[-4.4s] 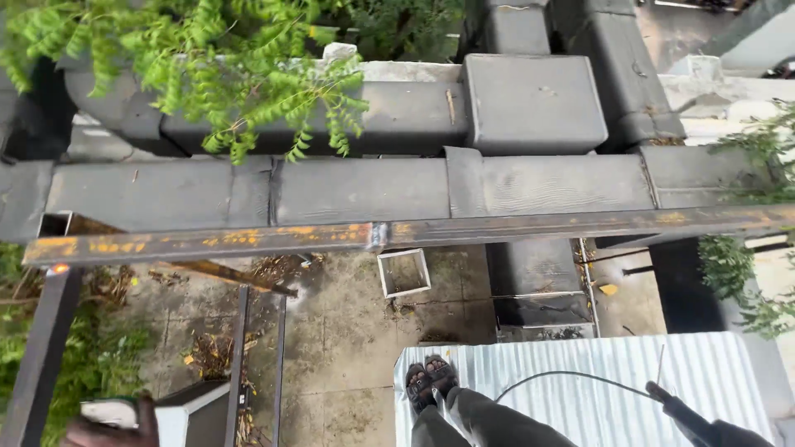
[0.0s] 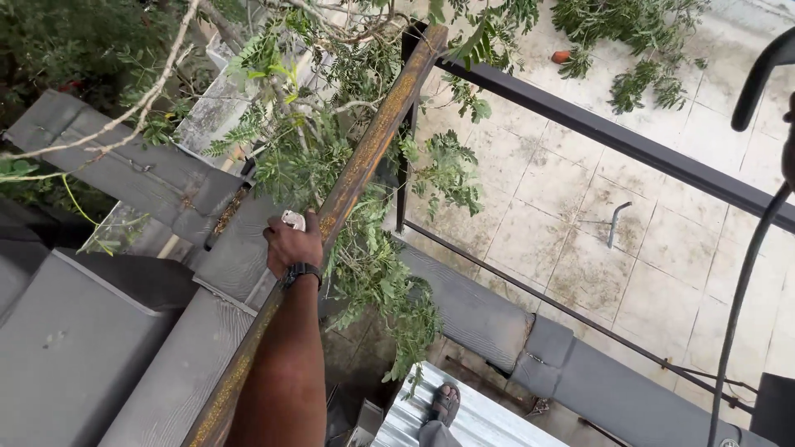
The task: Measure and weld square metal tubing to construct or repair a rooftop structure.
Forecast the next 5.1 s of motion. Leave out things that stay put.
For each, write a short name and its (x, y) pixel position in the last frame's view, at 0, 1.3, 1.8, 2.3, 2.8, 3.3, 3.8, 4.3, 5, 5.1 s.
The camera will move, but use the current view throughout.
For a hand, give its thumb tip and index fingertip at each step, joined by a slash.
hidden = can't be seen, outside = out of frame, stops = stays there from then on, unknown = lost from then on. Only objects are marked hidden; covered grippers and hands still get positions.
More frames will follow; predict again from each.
black welding electrode holder with cable: (778, 65) (463, 77) (466, 72) (466, 71) (472, 74) stops
left hand: (311, 210)/(277, 222) (311, 212)/(280, 223) (312, 210)/(282, 219) (311, 214)/(283, 224) (314, 223)/(287, 231) (311, 214)/(282, 223) (313, 216)/(288, 224) (309, 218)/(276, 225) (311, 228)/(282, 235) (315, 227)/(293, 233)
right hand: (744, 99)/(772, 49) (428, 106)/(464, 84) (432, 100)/(478, 66) (431, 98)/(478, 70) (439, 96)/(486, 72) (453, 93)/(488, 78) (455, 96)/(491, 76) (457, 97)/(489, 78) (446, 99)/(496, 79) (441, 103)/(492, 80)

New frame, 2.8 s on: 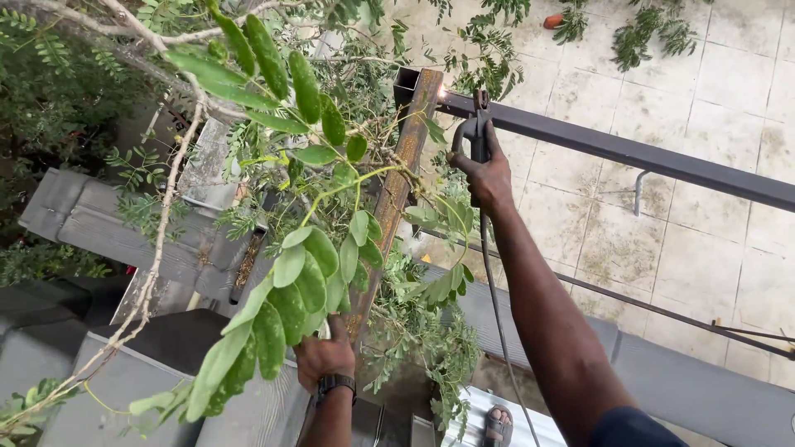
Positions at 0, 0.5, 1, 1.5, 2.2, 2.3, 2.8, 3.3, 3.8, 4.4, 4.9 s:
black welding electrode holder with cable: (479, 129) (484, 133) (487, 131) (487, 134) (487, 135) (485, 134) (482, 138) stops
right hand: (447, 162)/(494, 121) (462, 158)/(497, 126) (465, 159)/(500, 123) (468, 161)/(498, 126) (456, 166)/(507, 128) (451, 169)/(502, 129) (450, 171)/(498, 130) (455, 172)/(499, 135) (460, 169)/(499, 133) stops

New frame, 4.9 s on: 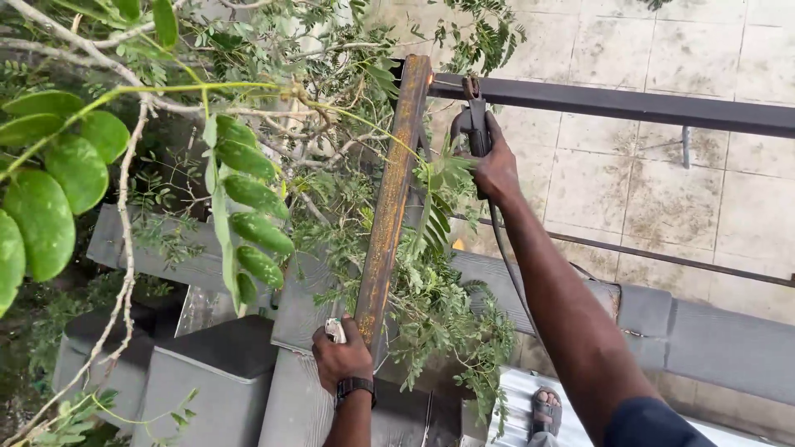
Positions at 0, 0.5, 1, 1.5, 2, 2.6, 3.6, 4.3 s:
black welding electrode holder with cable: (476, 122) (476, 124) (476, 122) (480, 123) (471, 127) (465, 125) (455, 131) (467, 123)
left hand: (345, 315)/(323, 329) (344, 316)/(318, 331) (343, 319)/(309, 335) (343, 319)/(320, 332) (341, 319)/(319, 333) (343, 320)/(319, 343) (356, 328)/(329, 336) (345, 325)/(320, 337)
right hand: (456, 156)/(492, 113) (453, 156)/(493, 115) (456, 153)/(490, 115) (455, 158)/(495, 116) (446, 161)/(489, 119) (440, 166)/(483, 116) (433, 177)/(473, 122) (436, 165)/(484, 114)

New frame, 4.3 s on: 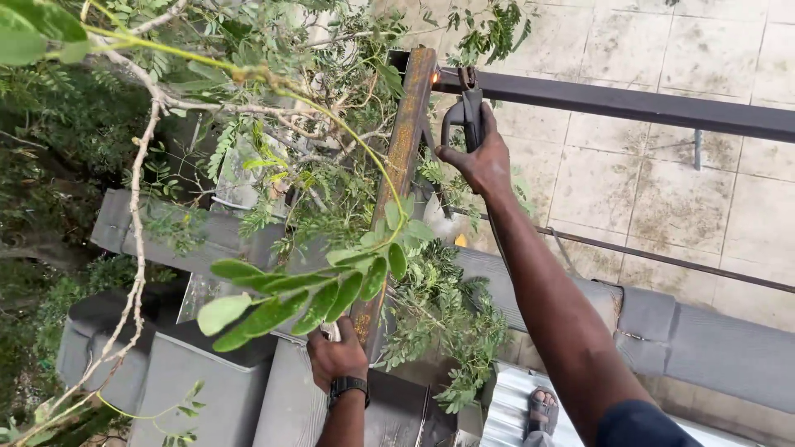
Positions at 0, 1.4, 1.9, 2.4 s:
black welding electrode holder with cable: (471, 114) hidden hidden outside
small white tape measure: (330, 330) (322, 317) outside outside
left hand: (341, 317)/(315, 328) (353, 318)/(317, 335) outside outside

